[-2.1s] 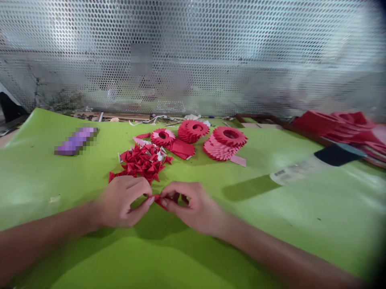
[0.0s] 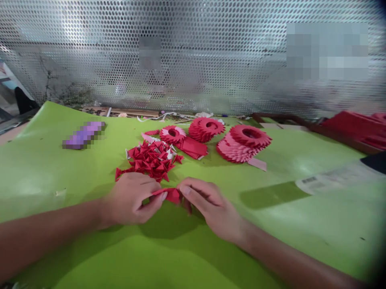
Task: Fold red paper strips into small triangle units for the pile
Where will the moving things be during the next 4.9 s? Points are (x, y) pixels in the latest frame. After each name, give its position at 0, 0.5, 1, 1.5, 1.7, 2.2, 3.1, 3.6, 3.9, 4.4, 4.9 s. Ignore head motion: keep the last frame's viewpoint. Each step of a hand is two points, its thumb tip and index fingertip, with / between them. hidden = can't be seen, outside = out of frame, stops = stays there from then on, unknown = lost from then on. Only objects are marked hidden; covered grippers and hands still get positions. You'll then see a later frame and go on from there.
red paper strip: (170, 194) (169, 194) (170, 193) (165, 206) (167, 208) (172, 202) (170, 199) (173, 197) (173, 193) (174, 189) (174, 192)
left hand: (163, 192)/(158, 202) (164, 191)/(157, 203) (167, 195)/(165, 198) (169, 189)/(162, 201) (168, 193)/(162, 205) (168, 201)/(157, 207) (169, 198)/(155, 207) (170, 201)/(168, 201) (170, 194)/(167, 197) (170, 194)/(169, 188) (168, 194)/(163, 202)
right hand: (175, 187)/(179, 204) (173, 189)/(174, 203) (175, 187)/(178, 201) (170, 192)/(175, 205) (169, 195)/(173, 208) (174, 192)/(178, 205) (169, 198)/(174, 213) (173, 192)/(177, 210) (172, 196)/(180, 209) (173, 194)/(180, 208) (170, 197)/(182, 210)

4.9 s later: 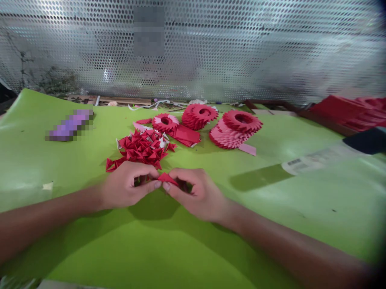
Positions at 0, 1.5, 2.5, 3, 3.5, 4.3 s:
red paper strip: (166, 179) (161, 179) (158, 173) (161, 183) (162, 186) (161, 189)
left hand: (161, 181)/(156, 189) (161, 179)/(155, 189) (161, 179)/(152, 189) (161, 184)/(155, 195) (164, 187)/(146, 201) (163, 193)/(150, 204)
right hand: (163, 184)/(174, 195) (167, 186)/(162, 190) (163, 176)/(160, 166) (163, 189)/(166, 196) (157, 187)/(168, 199) (162, 185)/(170, 199)

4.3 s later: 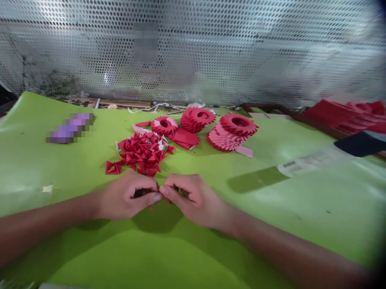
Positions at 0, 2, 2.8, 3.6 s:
red paper strip: (160, 191) (150, 174) stops
red paper strip: (185, 137) (185, 137) (182, 138) (169, 198)
left hand: (162, 195)/(150, 206) (147, 184)/(133, 194) (147, 184)/(133, 194) (155, 193)/(157, 193)
right hand: (161, 187)/(169, 201) (227, 169)/(212, 170) (189, 134)/(186, 138) (161, 185)/(163, 194)

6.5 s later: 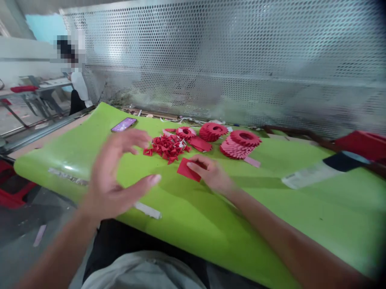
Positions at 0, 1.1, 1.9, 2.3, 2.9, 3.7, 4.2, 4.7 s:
red paper strip: (189, 169) (174, 182) (169, 183) (169, 184) (172, 182) (164, 176) (169, 178) (170, 184)
left hand: (157, 174)/(155, 149) (165, 180)/(165, 182) (165, 182)/(163, 175) (164, 181)/(166, 182) (168, 186)/(168, 176) (160, 176)/(159, 187) (164, 180)/(162, 195) (159, 175)/(161, 195)
right hand: (186, 163)/(184, 166) (174, 180)/(169, 183) (170, 181)/(172, 185) (171, 182)/(169, 183) (169, 185)/(172, 192) (171, 179)/(172, 187) (170, 181)/(173, 187) (179, 188)/(174, 191)

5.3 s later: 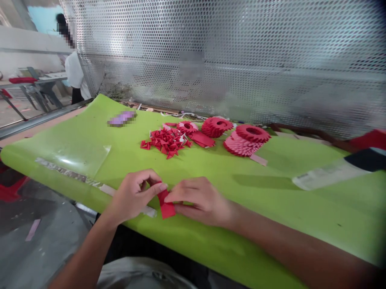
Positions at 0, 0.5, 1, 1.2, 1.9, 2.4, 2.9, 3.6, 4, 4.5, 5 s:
red paper strip: (166, 203) (164, 204) (164, 195) (167, 193) (169, 190) (167, 184) (169, 186) (166, 178) (167, 177) (167, 181) (175, 184)
left hand: (165, 184)/(161, 191) (166, 185)/(162, 193) (165, 184)/(161, 194) (164, 183)/(162, 194) (164, 188)/(169, 191) (163, 182)/(166, 186) (165, 184)/(163, 191) (161, 179)/(160, 185) (161, 177)/(160, 183) (167, 184)/(162, 194) (168, 189)/(163, 195)
right hand: (170, 205)/(164, 203) (170, 202)/(160, 204) (164, 193)/(167, 199) (169, 189)/(173, 198) (169, 186)/(174, 195) (169, 180)/(169, 187) (169, 177)/(169, 184) (171, 173)/(167, 178) (171, 175)/(170, 185) (165, 194)/(163, 177) (174, 181)/(169, 183)

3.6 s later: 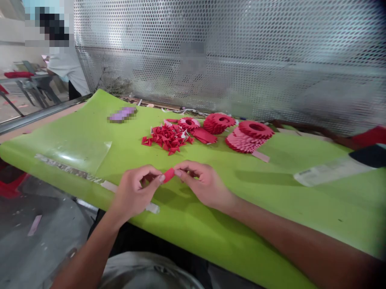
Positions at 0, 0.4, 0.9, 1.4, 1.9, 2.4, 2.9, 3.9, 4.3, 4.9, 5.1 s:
red paper strip: (168, 175) (170, 174) (170, 177) (178, 180) (173, 167) (171, 161) (173, 160) (175, 161) (174, 161) (173, 161) (173, 149)
left hand: (163, 176)/(163, 182) (164, 173)/(163, 179) (170, 181)/(165, 190) (171, 186)/(165, 191) (158, 165)/(156, 166) (164, 162)/(169, 164) (166, 164)/(171, 165) (165, 168)/(175, 165) (165, 172)/(174, 168) (164, 163)/(170, 160) (167, 156)/(158, 164)
right hand: (174, 170)/(170, 175) (174, 172)/(173, 181) (168, 190)/(165, 174) (177, 177)/(172, 179) (178, 166)/(173, 168) (176, 166)/(170, 165) (177, 164)/(174, 164) (175, 158)/(178, 161) (174, 158)/(177, 159) (176, 161)/(180, 161) (177, 153)/(181, 158)

